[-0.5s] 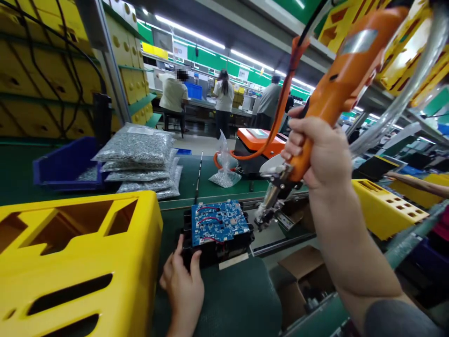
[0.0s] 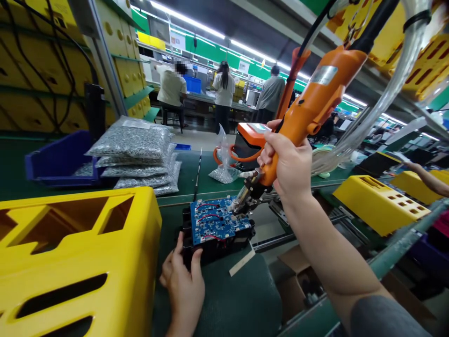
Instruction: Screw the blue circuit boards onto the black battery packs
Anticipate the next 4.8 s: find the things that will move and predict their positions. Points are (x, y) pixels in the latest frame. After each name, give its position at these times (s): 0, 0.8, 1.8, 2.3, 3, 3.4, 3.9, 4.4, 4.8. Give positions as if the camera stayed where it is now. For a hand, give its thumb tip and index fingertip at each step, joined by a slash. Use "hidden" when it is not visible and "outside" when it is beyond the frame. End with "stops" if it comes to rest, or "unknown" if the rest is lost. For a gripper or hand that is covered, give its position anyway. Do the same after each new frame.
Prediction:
orange electric screwdriver: (302, 120) (287, 119) (266, 112) (257, 111) (256, 107) (246, 107) (233, 107) (326, 78) (294, 111)
black battery pack with blue circuit board: (219, 227) (217, 229) (219, 230) (220, 230) (221, 231) (220, 232) (221, 229) (216, 237) (216, 237)
left hand: (196, 251)/(180, 237) (196, 250)/(181, 237) (197, 251)/(184, 239) (197, 251)/(185, 239) (195, 252)/(184, 241) (196, 252)/(182, 239) (195, 252)/(183, 242) (190, 264)/(177, 247) (190, 264)/(177, 246)
right hand: (271, 132)/(275, 129) (255, 140)/(261, 138) (234, 134)/(240, 129) (217, 140)/(229, 139) (213, 131)/(222, 127) (206, 135)/(216, 129) (187, 143)/(203, 141) (285, 98)/(292, 97) (264, 124)/(268, 122)

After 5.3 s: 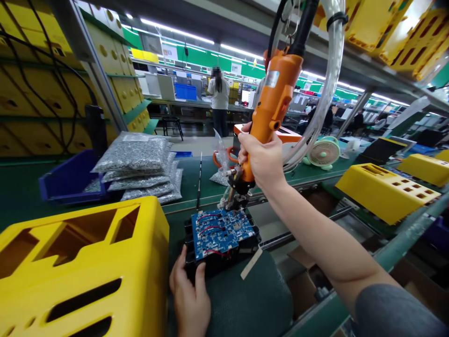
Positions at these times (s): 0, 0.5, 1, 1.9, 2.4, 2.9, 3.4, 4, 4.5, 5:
orange electric screwdriver: (267, 114) (285, 100) (283, 112) (278, 112) (271, 111) (267, 113) (270, 104) (260, 113) (246, 116) (269, 69)
black battery pack with blue circuit board: (222, 239) (229, 236) (229, 238) (230, 238) (230, 238) (229, 238) (230, 238) (234, 238) stops
left hand: (200, 265)/(186, 250) (209, 263)/(196, 247) (208, 266)/(195, 250) (209, 265)/(195, 250) (210, 266)/(197, 250) (209, 266)/(196, 251) (210, 268)/(197, 252) (214, 268)/(201, 252) stops
right hand: (241, 134)/(247, 131) (258, 116)/(266, 111) (261, 125)/(268, 121) (258, 124)/(265, 119) (248, 126)/(256, 122) (244, 130)/(251, 127) (246, 117)/(253, 112) (234, 134)/(241, 129) (220, 142)/(228, 138) (239, 97)/(252, 93)

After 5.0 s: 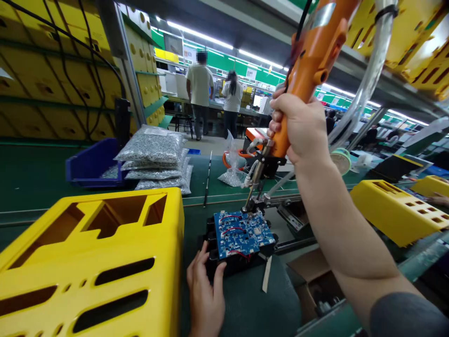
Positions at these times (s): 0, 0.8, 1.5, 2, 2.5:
orange electric screwdriver: (302, 80) (259, 99) (256, 113) (252, 117) (251, 93)
right hand: (269, 103)/(280, 100) (231, 117)/(238, 113) (233, 131)/(238, 127) (228, 137)/(234, 133) (223, 112)/(231, 109)

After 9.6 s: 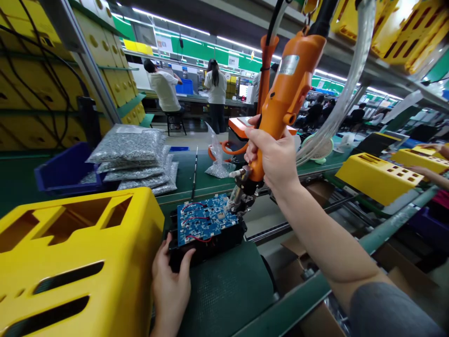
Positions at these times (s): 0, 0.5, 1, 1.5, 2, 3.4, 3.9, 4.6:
orange electric screwdriver: (279, 109) (273, 112) (282, 79) (252, 103) (250, 108) (216, 107) (207, 110) (208, 110)
right hand: (249, 128)/(256, 124) (245, 137)/(250, 135) (249, 97)/(256, 100) (226, 123)/(234, 121) (224, 129)/(232, 126) (184, 126)/(198, 123) (174, 130)/(190, 128) (178, 131)/(192, 130)

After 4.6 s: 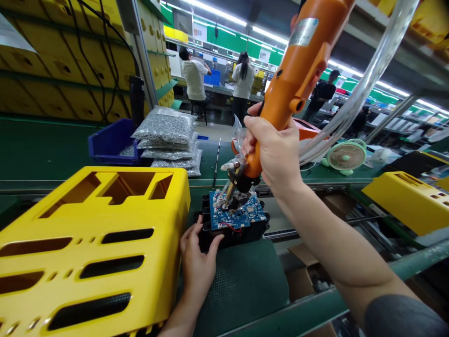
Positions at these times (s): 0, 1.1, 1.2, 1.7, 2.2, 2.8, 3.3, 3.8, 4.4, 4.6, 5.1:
orange electric screwdriver: (283, 95) (274, 60) (269, 69) (196, 44) (251, 63) (270, 55) (293, 47) (308, 40) (291, 35) (283, 38) (258, 85)
small screw: hidden hidden hidden hidden hidden hidden (223, 218) (228, 235) (222, 238) (223, 239) hidden
left hand: (220, 236)/(203, 220) (219, 237)/(203, 224) (219, 237)/(204, 224) (220, 237)/(203, 223) (220, 237)/(204, 223) (228, 226)/(222, 223) (225, 221)/(222, 219) (226, 238)/(222, 237) (217, 248)/(212, 241) (218, 248)/(207, 244) (218, 235)/(205, 223)
right hand: (246, 114)/(255, 115) (239, 83)/(249, 85) (235, 94)/(247, 93) (167, 86)/(182, 82) (214, 92)/(228, 92) (228, 80)/(245, 83) (249, 71)/(265, 75) (255, 63)/(271, 71) (243, 62)/(257, 70) (241, 59)/(253, 71) (213, 116)/(228, 111)

